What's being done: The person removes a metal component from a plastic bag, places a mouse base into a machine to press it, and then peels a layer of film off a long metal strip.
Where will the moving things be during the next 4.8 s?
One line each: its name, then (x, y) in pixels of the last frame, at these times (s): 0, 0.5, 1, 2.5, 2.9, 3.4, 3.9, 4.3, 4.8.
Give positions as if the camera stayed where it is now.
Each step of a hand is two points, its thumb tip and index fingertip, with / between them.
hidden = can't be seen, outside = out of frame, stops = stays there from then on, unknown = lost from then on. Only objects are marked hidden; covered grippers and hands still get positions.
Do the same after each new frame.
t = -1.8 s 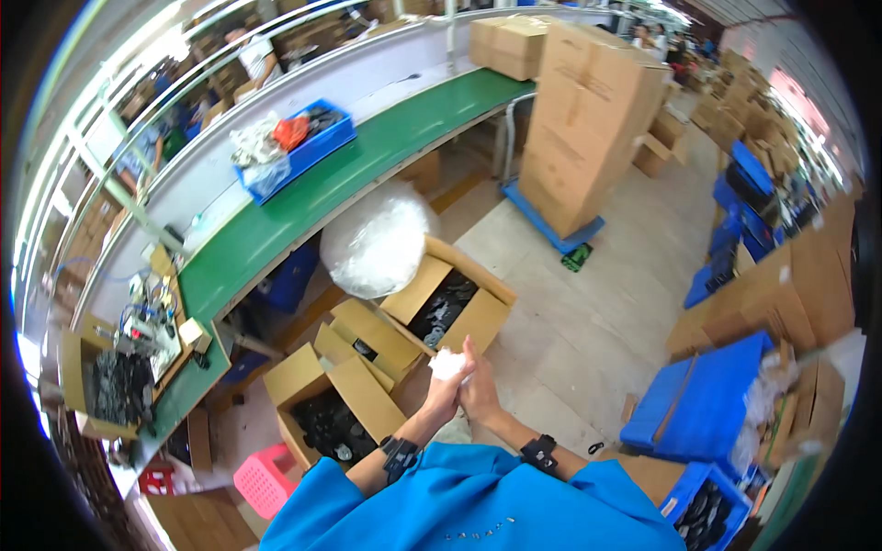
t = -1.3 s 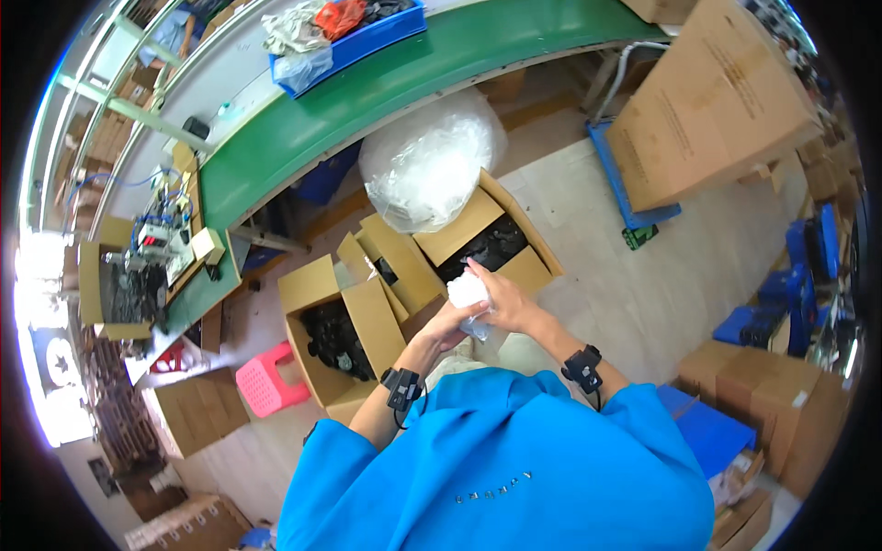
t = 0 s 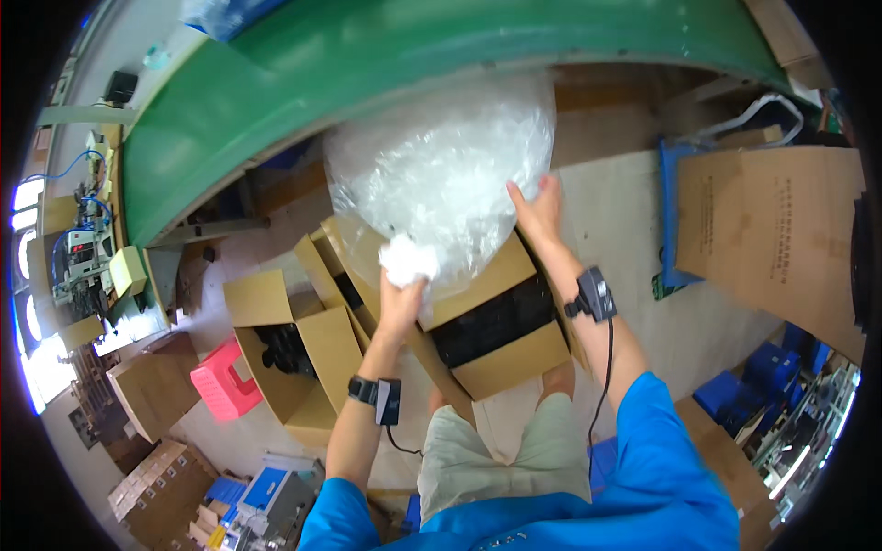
crumpled plastic wad: (408, 260) (517, 151) hidden hidden hidden hidden hidden hidden hidden
large clear plastic bag: (441, 179) (473, 165) (478, 159) (475, 163) (481, 168) (452, 186) (425, 181) stops
left hand: (420, 276)/(404, 246) (507, 179)/(505, 156) (529, 173)/(537, 149) (531, 166)/(533, 155) (513, 171)/(523, 153) (363, 254)/(350, 248) (345, 302)/(352, 286) unknown
right hand: (507, 185)/(537, 176) (565, 177)/(567, 183) (547, 184)/(550, 190) (570, 185)/(571, 185) (566, 194)/(560, 179) (491, 210)/(484, 195) (514, 314)/(507, 298) (572, 481)/(574, 469) (557, 484)/(557, 474)

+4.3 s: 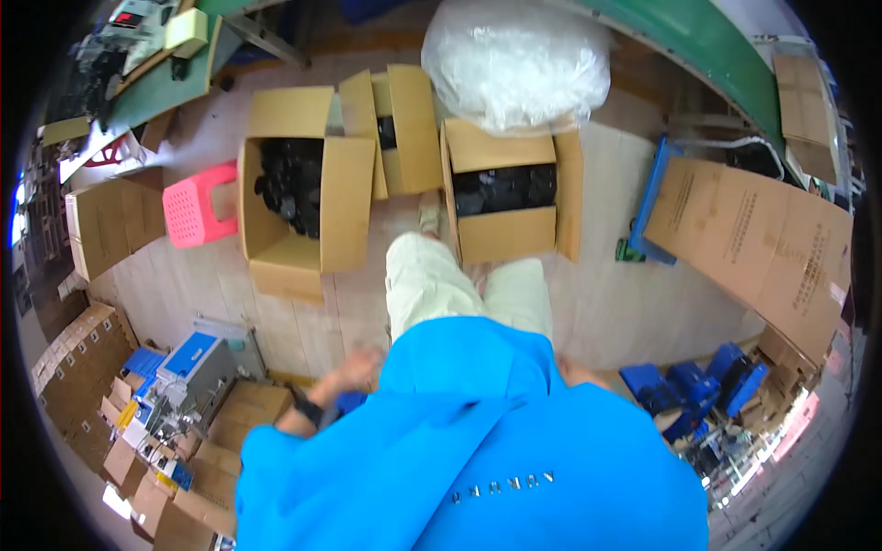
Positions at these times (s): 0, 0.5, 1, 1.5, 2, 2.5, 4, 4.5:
right hand: (545, 354)/(545, 346) (521, 366)/(520, 358) (436, 386)/(438, 378) (332, 365)/(338, 359) (201, 317)/(207, 311) (194, 306)/(201, 304) (161, 102)/(160, 84) (162, 104)/(148, 86)

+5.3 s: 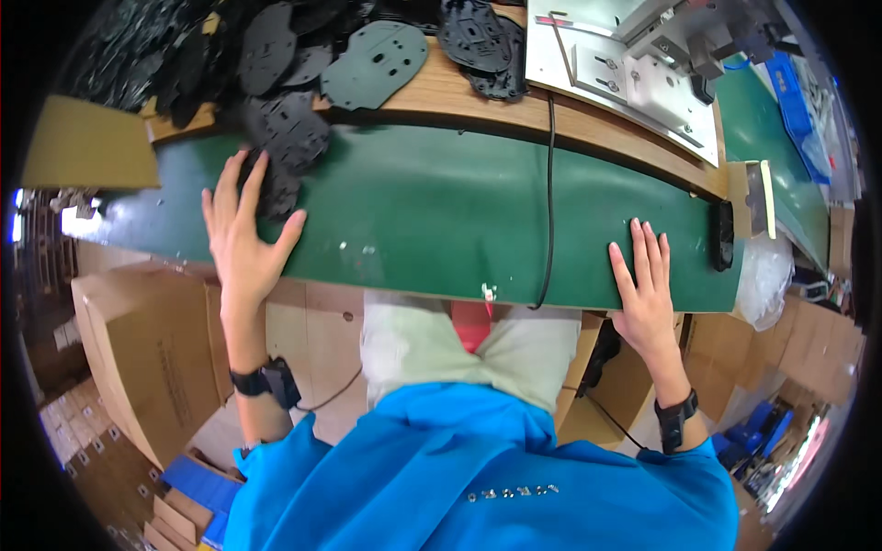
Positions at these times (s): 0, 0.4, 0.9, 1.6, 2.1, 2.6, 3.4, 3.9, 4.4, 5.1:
black plastic mouse base: (277, 190) (277, 190) (371, 265) (663, 127) (657, 92) (656, 91) (651, 87) (662, 96) (664, 96) (657, 97)
black plastic mouse base: (289, 131) (289, 131) (289, 131) (291, 131) (288, 184) (275, 236) (541, 74) (532, 85) (470, 45) (466, 53)
left hand: (293, 213)/(264, 158) (301, 199)/(271, 160) (389, 293)/(359, 249) (323, 172)/(302, 123) (309, 203)/(283, 204) (286, 218)/(257, 220) (477, 102)/(549, 66) (485, 106)/(529, 74) (461, 58)/(460, 17) (461, 65)/(480, 33)
right hand: (620, 288)/(611, 246) (626, 278)/(612, 233) (481, 358)/(458, 336) (666, 175)/(671, 135) (659, 135)/(657, 102) (657, 127)/(653, 97) (658, 130)/(649, 96) (659, 143)/(658, 108) stops

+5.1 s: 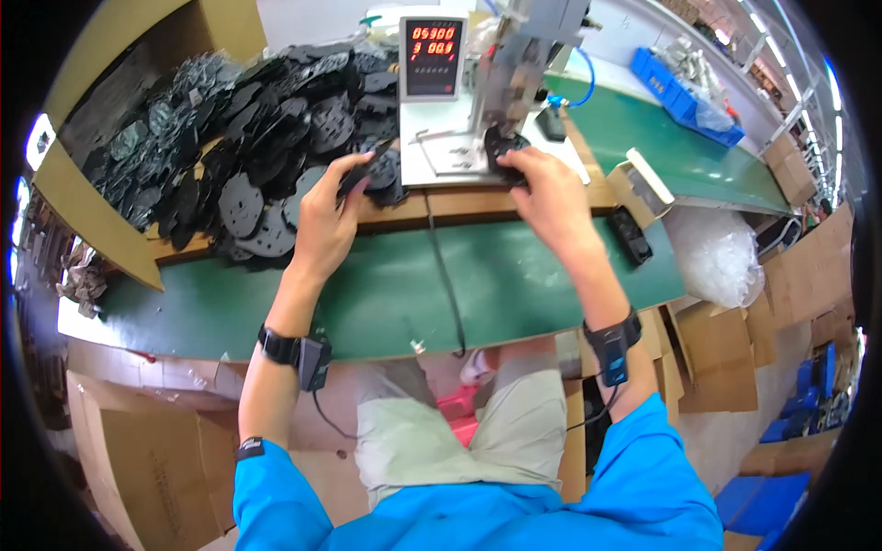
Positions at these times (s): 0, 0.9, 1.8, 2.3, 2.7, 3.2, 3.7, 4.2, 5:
black plastic mouse base: (507, 153) (508, 150) (605, 397) (575, 435) (586, 436) hidden hidden hidden hidden
black plastic mouse base: (361, 171) (359, 161) (515, 145) stops
left hand: (362, 181)/(368, 156) (353, 177)/(349, 138) (498, 175)/(527, 156) (499, 175)/(531, 148) (498, 175)/(518, 146) (500, 180)/(513, 148) (487, 173)/(506, 144) (466, 166)/(486, 132) (376, 169)/(372, 159)
right hand: (522, 185)/(510, 162) (524, 181)/(510, 160) (608, 411)/(613, 398) (583, 436)/(587, 430) (585, 433)/(589, 426) (598, 397)/(601, 386) (542, 220)/(546, 175) (527, 176)/(518, 155) (534, 183)/(523, 159)

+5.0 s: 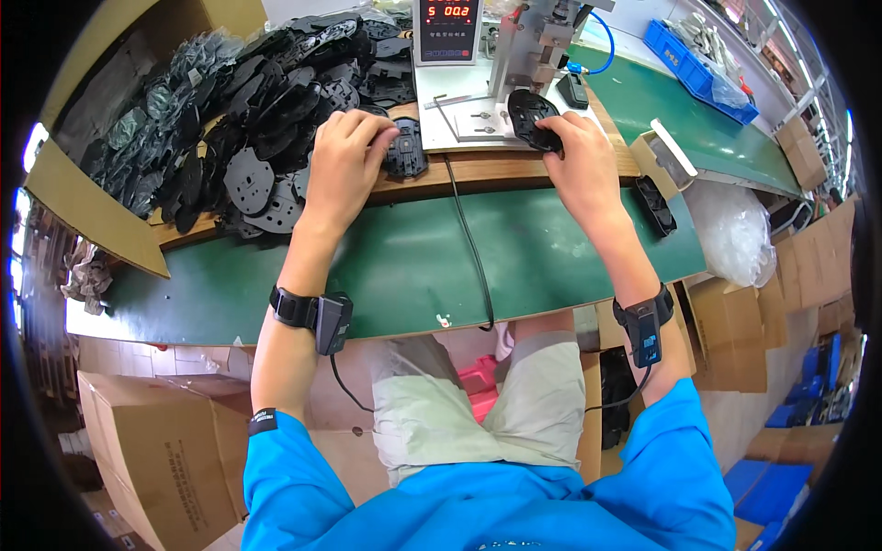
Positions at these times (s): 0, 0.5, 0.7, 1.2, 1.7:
black plastic mouse base: (375, 127) (452, 202) (447, 211) (410, 187) (418, 148)
left hand: (392, 139)/(387, 128) (483, 206)/(472, 188) (454, 227)/(464, 168) (398, 209)/(402, 169) (417, 142)/(408, 145)

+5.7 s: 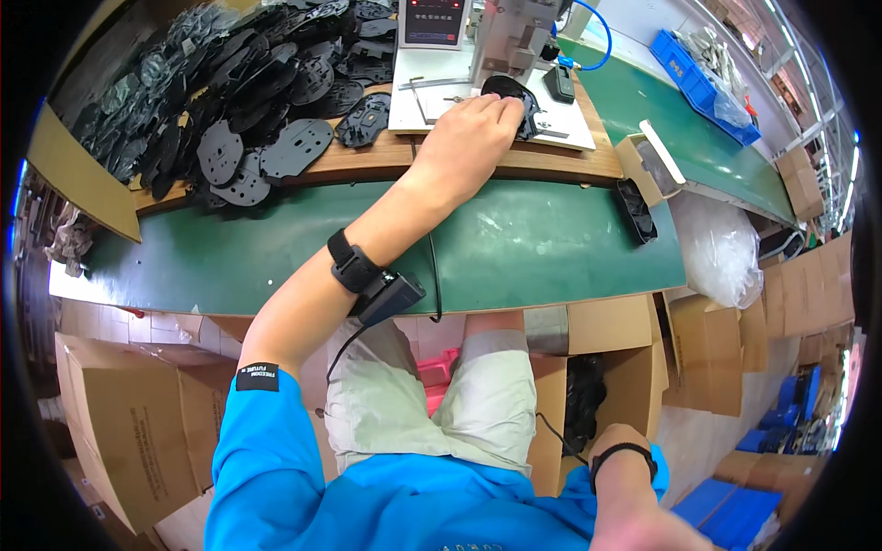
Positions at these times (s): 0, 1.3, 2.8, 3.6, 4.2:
black plastic mouse base: (364, 120) (371, 119) (388, 93) (422, 88) (395, 76)
left hand: (497, 127)/(512, 105) (353, 149)/(361, 123) (373, 121)/(391, 87) (398, 122)/(422, 92) (381, 111)/(395, 77)

